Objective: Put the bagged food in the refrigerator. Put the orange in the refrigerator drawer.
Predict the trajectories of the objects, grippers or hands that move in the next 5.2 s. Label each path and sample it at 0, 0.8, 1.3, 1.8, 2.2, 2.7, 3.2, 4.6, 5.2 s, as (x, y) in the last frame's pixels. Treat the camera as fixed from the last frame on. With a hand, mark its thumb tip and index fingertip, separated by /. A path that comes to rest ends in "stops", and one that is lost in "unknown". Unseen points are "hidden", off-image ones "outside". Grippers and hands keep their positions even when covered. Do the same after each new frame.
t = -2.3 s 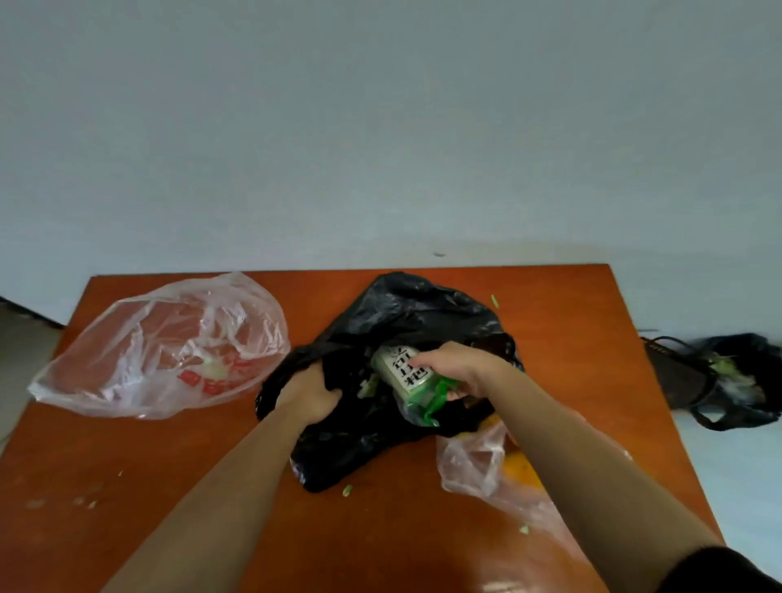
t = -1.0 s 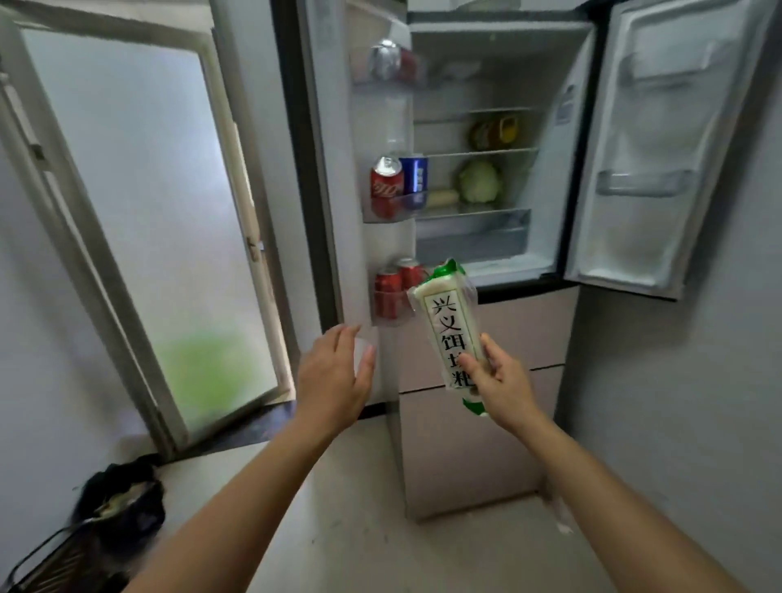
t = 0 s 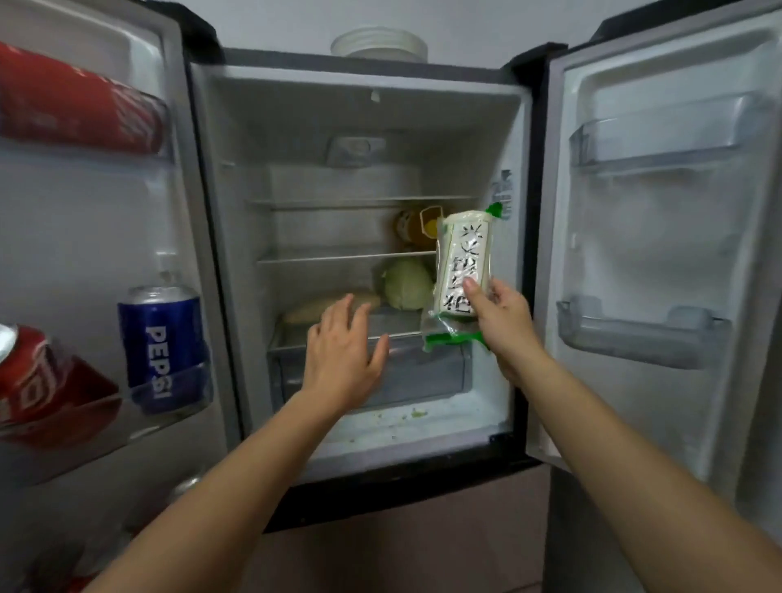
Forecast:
white and green rice cake packet: (463, 271) (392, 186) (367, 194) (383, 192) (383, 192) (383, 192) (383, 192) hidden hidden
clear refrigerator drawer: (385, 375) (385, 375) (385, 375) (385, 375) (385, 375) (386, 390) (389, 404) hidden hidden
left hand: (384, 335)/(365, 304) (358, 260)/(349, 255) (358, 264)/(349, 253) (357, 277)/(348, 251) (358, 357)/(346, 339) (359, 371)/(349, 358) (360, 392)/(352, 369) unknown
right hand: (463, 283)/(461, 279) (401, 164)/(406, 172) (375, 179)/(400, 181) (386, 231)/(391, 209) (394, 360)/(399, 333) (400, 384)/(413, 349) (410, 399)/(422, 357) unknown

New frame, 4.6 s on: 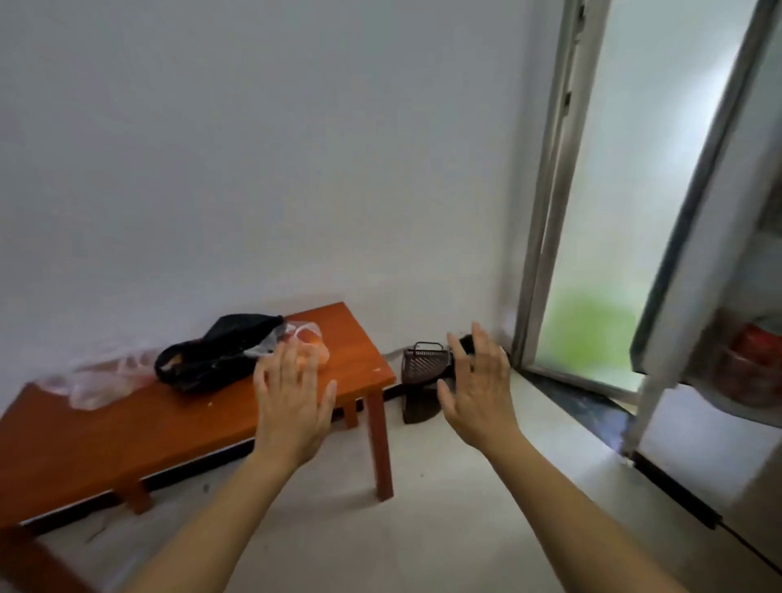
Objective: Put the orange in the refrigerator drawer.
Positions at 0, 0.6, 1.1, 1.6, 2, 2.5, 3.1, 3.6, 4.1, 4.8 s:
small translucent fruit bag: (297, 342) (297, 342) (290, 331) (297, 359) (296, 364) (294, 366) (296, 356) (296, 357) (290, 359) (290, 359)
orange: hidden hidden hidden hidden hidden (272, 367) (280, 363) (282, 376) (287, 309) (470, 323)
orange: hidden hidden hidden (290, 358) (292, 366) (289, 370) (300, 344) (299, 355) (323, 310) (588, 436)
left hand: (330, 382)/(312, 353) (262, 342)/(256, 327) (265, 328)/(274, 326) (269, 358)/(271, 352) (269, 365)/(273, 353) (261, 370)/(273, 353) (276, 355)/(277, 352) (282, 376)/(284, 366) (287, 309)/(290, 307) (481, 357)/(494, 312)
right hand: (440, 387)/(453, 336) (325, 338)/(326, 314) (296, 315)/(288, 317) (285, 355)/(291, 352) (288, 373)/(295, 355) (282, 375)/(292, 363) (294, 348)/(303, 337) (290, 359)/(299, 346) (312, 312)/(326, 300) (563, 418)/(591, 405)

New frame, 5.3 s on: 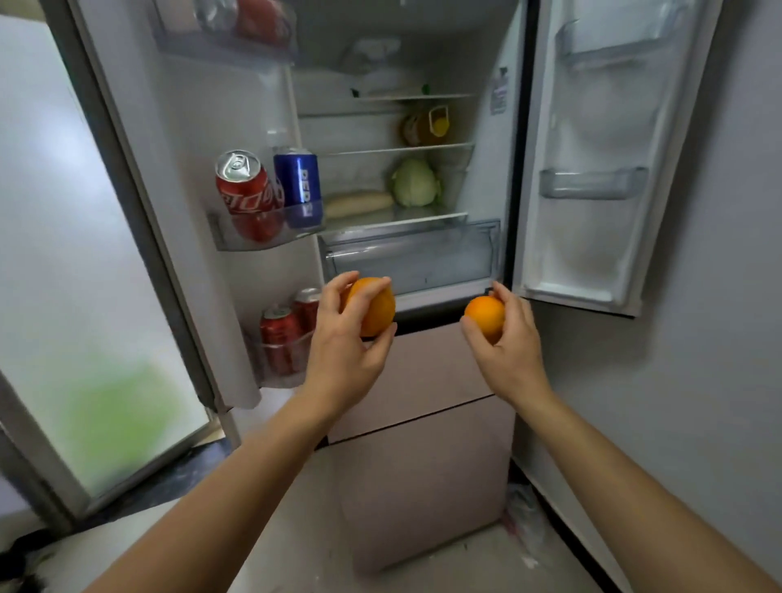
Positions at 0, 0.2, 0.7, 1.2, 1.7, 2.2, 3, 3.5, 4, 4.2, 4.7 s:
orange: (370, 306) (399, 246) (407, 187) (384, 237) (393, 260) (397, 268) stops
orange: (485, 317) (476, 257) (458, 182) (416, 236) (417, 263) stops
left hand: (394, 329)/(386, 282) (414, 265)/(406, 227) (413, 199)/(404, 180) (388, 242)/(382, 243) (392, 260)/(386, 260) (370, 205)/(356, 200) (223, 358)/(178, 320) unknown
right hand: (465, 318)/(492, 285) (457, 261)/(475, 235) (443, 182)/(456, 180) (416, 244)/(415, 240) (420, 259)/(417, 260) (396, 213)/(393, 215) (261, 292)/(271, 235) outside unknown

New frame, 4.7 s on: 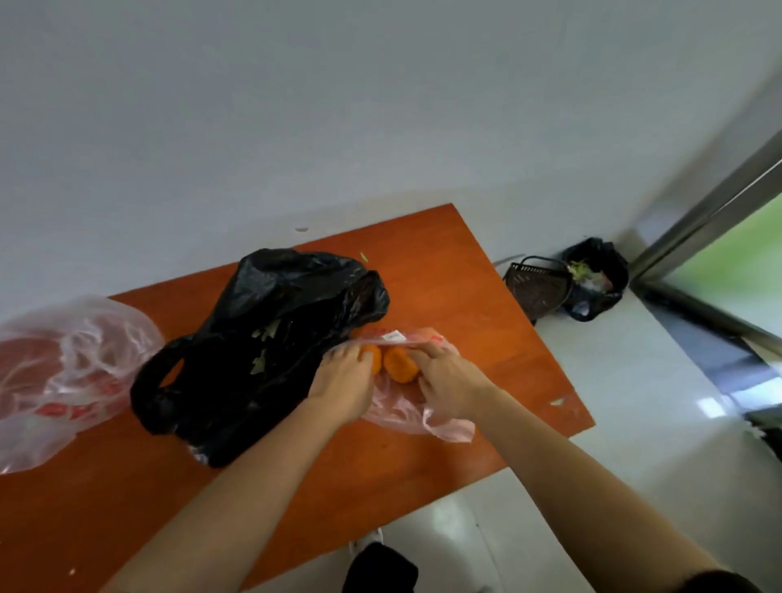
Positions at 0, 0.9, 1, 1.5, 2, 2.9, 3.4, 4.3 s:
small translucent fruit bag: (403, 385) (400, 360) (397, 352) stops
orange: (370, 359) (362, 330) (366, 308) (440, 141) outside hidden hidden hidden
orange: (401, 363) (409, 321) (414, 293) (581, 150) outside hidden hidden hidden
left hand: (368, 378)/(368, 359) (367, 352)/(368, 310) (381, 328)/(370, 284) (466, 165)/(441, 77) outside unknown
right hand: (424, 376)/(404, 349) (411, 348)/(403, 296) (409, 321)/(412, 267) (541, 182)/(599, 104) outside unknown

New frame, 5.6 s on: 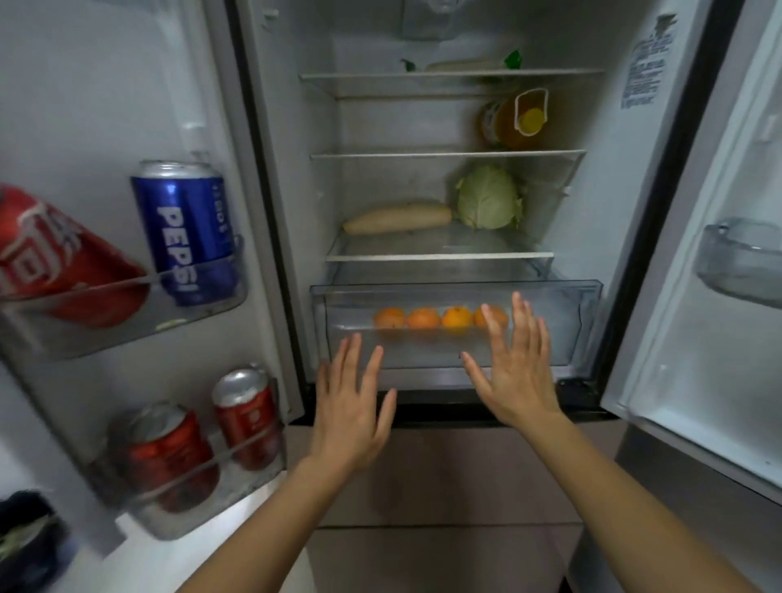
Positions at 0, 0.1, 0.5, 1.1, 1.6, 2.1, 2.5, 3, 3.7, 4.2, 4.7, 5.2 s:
left hand: (390, 393)/(374, 354) (375, 404)/(356, 361) outside unknown
right hand: (469, 353)/(491, 306) (460, 363)/(483, 315) (310, 533)/(324, 453) unknown

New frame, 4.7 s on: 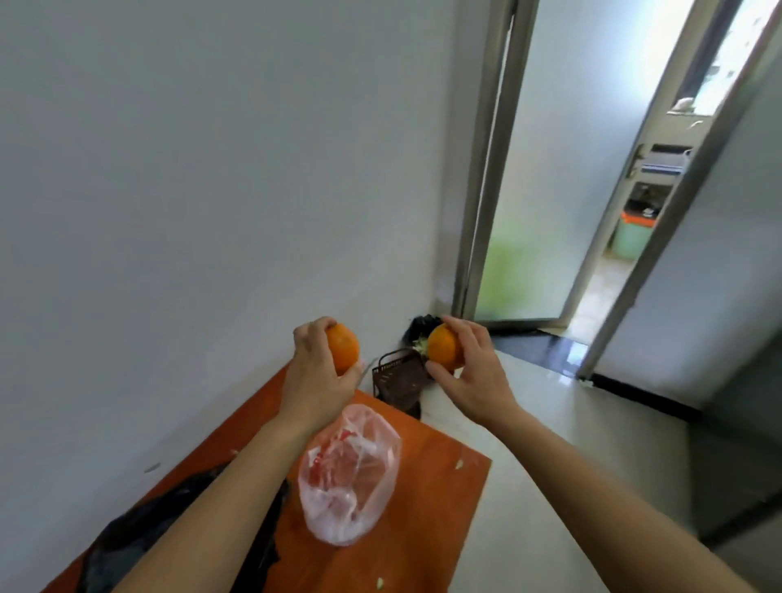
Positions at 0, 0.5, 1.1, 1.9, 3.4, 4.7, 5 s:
orange: (341, 347) outside hidden outside outside hidden hidden
orange: (445, 347) outside hidden outside outside stops
left hand: (363, 360)/(333, 321) outside unknown
right hand: (427, 365)/(442, 317) outside unknown

